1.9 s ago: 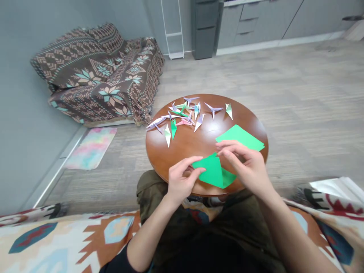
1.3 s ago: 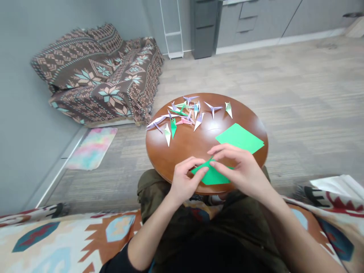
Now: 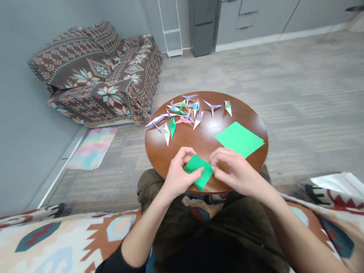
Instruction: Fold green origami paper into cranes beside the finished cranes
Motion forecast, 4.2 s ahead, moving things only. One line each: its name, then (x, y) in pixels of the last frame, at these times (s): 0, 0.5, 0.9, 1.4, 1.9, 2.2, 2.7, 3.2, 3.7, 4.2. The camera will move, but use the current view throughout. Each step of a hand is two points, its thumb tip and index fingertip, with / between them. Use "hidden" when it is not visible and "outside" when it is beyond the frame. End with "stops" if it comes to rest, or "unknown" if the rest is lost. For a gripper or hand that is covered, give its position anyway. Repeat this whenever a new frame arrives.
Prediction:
green folded origami paper: (200, 171) (199, 170) (201, 171) (203, 170) (202, 172) (206, 171) (205, 168) (201, 168) (197, 154) (200, 170)
left hand: (203, 170)/(196, 158) (201, 170)/(194, 157) (206, 170)/(199, 155) (201, 170)/(196, 155) (199, 172)/(193, 156) (197, 170)/(190, 156) (194, 166)/(193, 164) (193, 163)/(190, 165) (195, 164)/(193, 161) (187, 157)/(194, 164)
right hand: (212, 168)/(213, 171) (218, 167)/(220, 171) (211, 167)/(212, 170) (215, 167)/(217, 170) (215, 168)/(218, 172) (218, 166)/(221, 170) (217, 163)/(220, 167) (218, 164)/(220, 168) (205, 174)/(213, 140) (207, 167)/(205, 171)

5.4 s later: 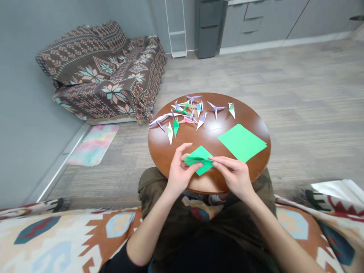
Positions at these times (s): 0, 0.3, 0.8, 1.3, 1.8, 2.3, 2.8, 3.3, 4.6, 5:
green folded origami paper: (200, 160) (205, 162) (205, 166) (206, 164) (207, 166) (206, 168) (207, 167) (206, 167) (207, 166) (207, 164)
left hand: (204, 164)/(193, 146) (204, 165)/(201, 163) (192, 154)/(201, 154) (197, 157)/(200, 149) (207, 163)/(202, 154) (206, 161)/(202, 158) (204, 159)/(203, 158) (203, 158)/(204, 158) (203, 158)/(200, 157) (199, 158)/(193, 158)
right hand: (213, 164)/(208, 161) (214, 167)/(214, 169) (212, 168)/(213, 169) (213, 166)/(214, 169) (212, 170)/(217, 175) stops

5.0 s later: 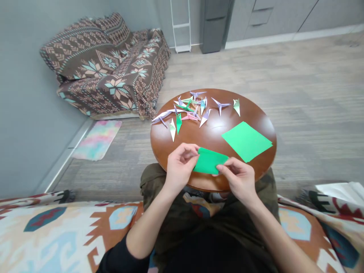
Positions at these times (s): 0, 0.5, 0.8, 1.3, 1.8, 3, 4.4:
green folded origami paper: (210, 162) (209, 161) (207, 168) (207, 171) (207, 173) (206, 170) (207, 168)
left hand: (202, 155)/(196, 155) (208, 161)/(208, 161) (213, 167)/(211, 167) (214, 166)/(212, 165) stops
right hand: (216, 165)/(220, 172) (223, 164)/(225, 151) (212, 169)/(213, 169) (211, 170)/(210, 172) (210, 169)/(211, 175) (207, 167)/(208, 172) (210, 164)/(206, 168)

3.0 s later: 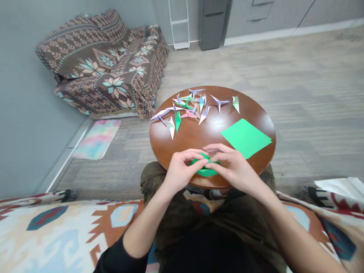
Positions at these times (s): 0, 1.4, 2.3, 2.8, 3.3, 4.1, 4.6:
left hand: (210, 162)/(208, 163) (212, 163)/(210, 162) (202, 154)/(200, 151) (209, 163)/(204, 161) (211, 163)/(207, 163) (209, 160)/(206, 162) (208, 159)/(205, 161)

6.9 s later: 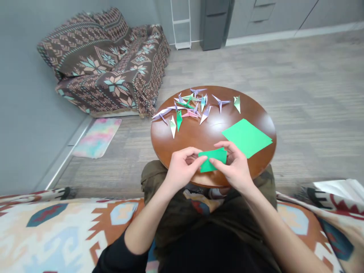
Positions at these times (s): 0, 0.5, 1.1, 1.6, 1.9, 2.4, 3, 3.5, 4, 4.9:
green folded origami paper: (212, 159) (211, 159) (216, 159) (211, 158) (209, 159) (202, 158) (202, 160) (209, 167) (215, 167) (205, 147)
left hand: (211, 160)/(205, 157) (206, 158)/(203, 155) (206, 156)/(206, 152) (208, 159)/(204, 161) (213, 161)/(205, 165) (207, 160)/(199, 165) (207, 162)/(198, 164) (211, 160)/(208, 163) (212, 166)/(208, 170) (202, 152)/(197, 153)
right hand: (209, 159)/(214, 149) (210, 160)/(214, 154) (210, 159)/(209, 160) (213, 162)/(212, 165) (212, 164)/(212, 166) (215, 165)/(217, 167) (209, 163)/(210, 165) (210, 159)/(211, 164) (217, 152)/(217, 159) (216, 156)/(213, 157)

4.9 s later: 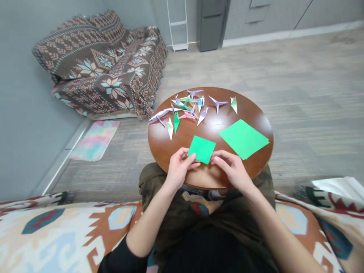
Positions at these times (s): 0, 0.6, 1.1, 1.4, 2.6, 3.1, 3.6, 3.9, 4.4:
green folded origami paper: (202, 149) (205, 157) (208, 160) (206, 158) (210, 168) (211, 170) (211, 170) (212, 171) (210, 166)
left hand: (199, 154)/(194, 155) (201, 161)/(197, 161) (203, 164)/(199, 159) (201, 162)/(198, 161) (210, 174)/(196, 160) (211, 175)/(198, 161) (211, 174)/(197, 162) (212, 176)/(198, 163) (210, 174)/(200, 158)
right hand: (213, 158)/(210, 159) (209, 162)/(212, 167) (209, 169)/(212, 169) (213, 163)/(213, 166) (222, 161)/(222, 158) (223, 165)/(222, 162) (222, 162)/(220, 166) (221, 165)/(220, 167) (216, 161)/(216, 164)

